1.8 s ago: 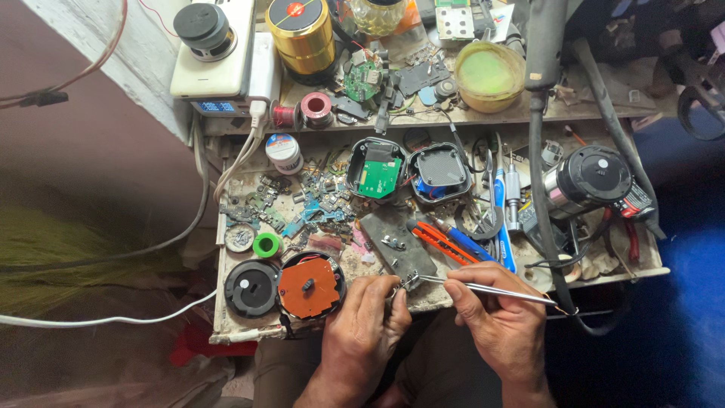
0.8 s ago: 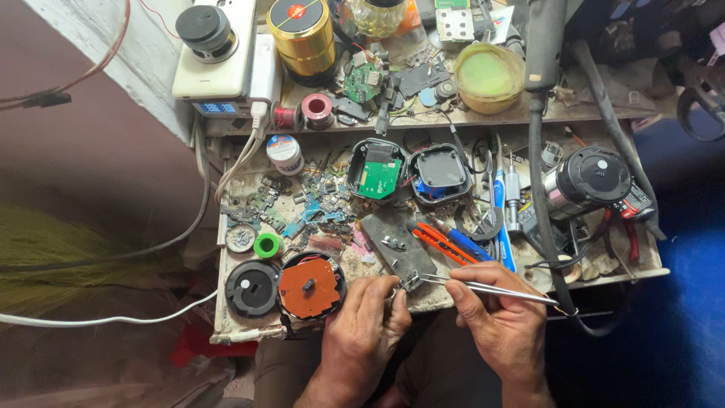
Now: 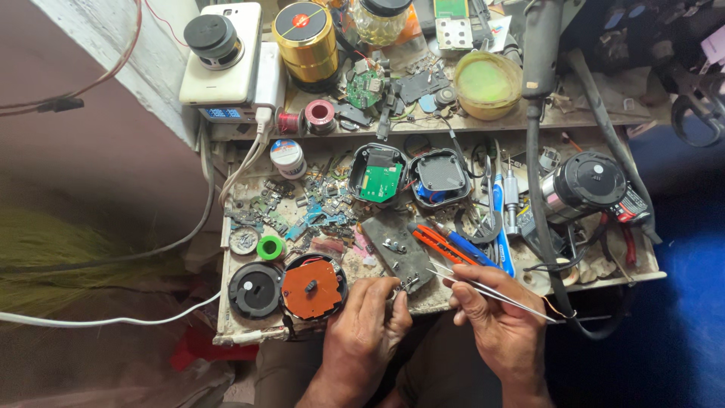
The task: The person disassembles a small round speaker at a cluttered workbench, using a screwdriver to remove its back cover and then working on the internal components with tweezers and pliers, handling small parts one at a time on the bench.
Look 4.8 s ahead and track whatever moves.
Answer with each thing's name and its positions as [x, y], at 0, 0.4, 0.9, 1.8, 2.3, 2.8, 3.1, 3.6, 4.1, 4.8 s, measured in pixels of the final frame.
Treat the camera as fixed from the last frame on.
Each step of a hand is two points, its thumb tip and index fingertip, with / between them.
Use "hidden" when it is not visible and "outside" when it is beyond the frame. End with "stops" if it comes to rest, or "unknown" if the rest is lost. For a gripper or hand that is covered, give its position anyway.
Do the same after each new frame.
metal tweezers: [491, 292] [491, 291] [491, 288] [510, 281] [492, 277] [481, 285] [451, 301] [462, 302] [456, 314] [496, 286]
small metal connector part: [402, 286] [402, 286] [399, 290] [402, 270] [403, 274] [405, 278] [411, 290] [426, 296] [412, 307] [396, 275]
left hand: [403, 296]/[394, 281] [403, 296]/[394, 279] [399, 303]/[386, 285] [411, 278]/[393, 280] [402, 276]/[389, 279] [405, 296]/[400, 295] [414, 329]/[405, 298] [422, 324]/[411, 308] [411, 326]/[398, 315] [396, 280]/[390, 272]
right hand: [459, 288]/[457, 267] [457, 288]/[457, 267] [460, 285]/[459, 265] [480, 279]/[479, 258] [460, 275]/[460, 253] [449, 281]/[446, 259] [425, 302]/[431, 279] [435, 299]/[447, 278] [438, 312]/[441, 293] [476, 283]/[474, 261]

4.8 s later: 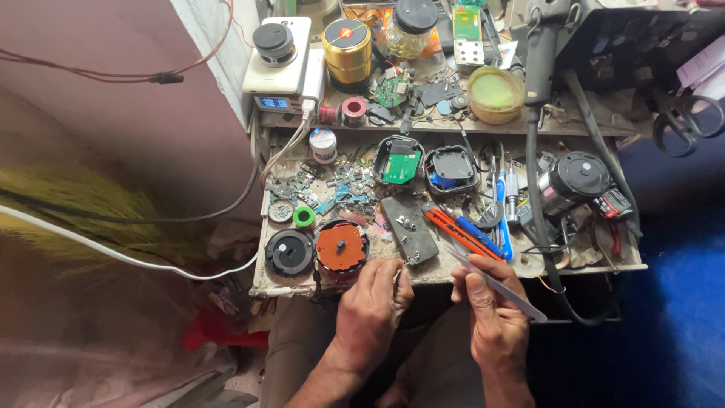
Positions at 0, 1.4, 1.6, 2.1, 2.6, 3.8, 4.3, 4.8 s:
metal tweezers: [496, 284] [483, 277] [483, 277] [476, 280] [475, 282] [480, 205] stops
small metal connector part: [404, 265] [412, 267] [411, 267] [412, 267] [411, 268] [412, 278] stops
left hand: [404, 270]/[399, 261] [407, 275]/[401, 266] [407, 275]/[401, 266] [408, 277]/[401, 268] [408, 278]/[400, 269] [411, 291]/[402, 276] [408, 286]/[402, 274] [408, 284]/[403, 273]
right hand: [478, 280]/[477, 260] [460, 279]/[458, 264] [458, 279]/[457, 263] [450, 282]/[452, 267] [450, 286]/[451, 271] unknown

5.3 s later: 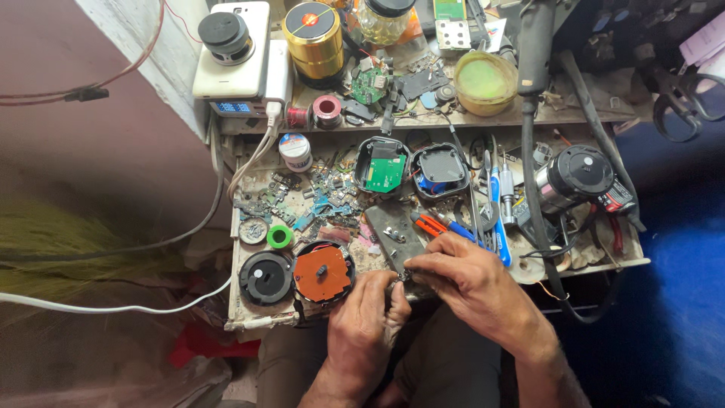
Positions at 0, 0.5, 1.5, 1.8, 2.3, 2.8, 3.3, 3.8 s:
small metal connector part: [404, 277] [407, 271] [413, 268] [413, 268] [416, 270] [419, 279] [425, 285] [420, 264]
left hand: [400, 285]/[393, 276] [402, 275]/[394, 263] [404, 279]/[399, 270] [404, 279]/[399, 271] [407, 283]/[403, 273] [416, 289]/[410, 278] [419, 296]/[421, 277] [405, 280]/[418, 260]
right hand: [421, 285]/[411, 263] [426, 274]/[423, 258] [430, 268]/[432, 251] [431, 268]/[436, 255] [434, 272]/[434, 252] [429, 296]/[425, 267] [431, 297]/[426, 276] outside/[229, 380]

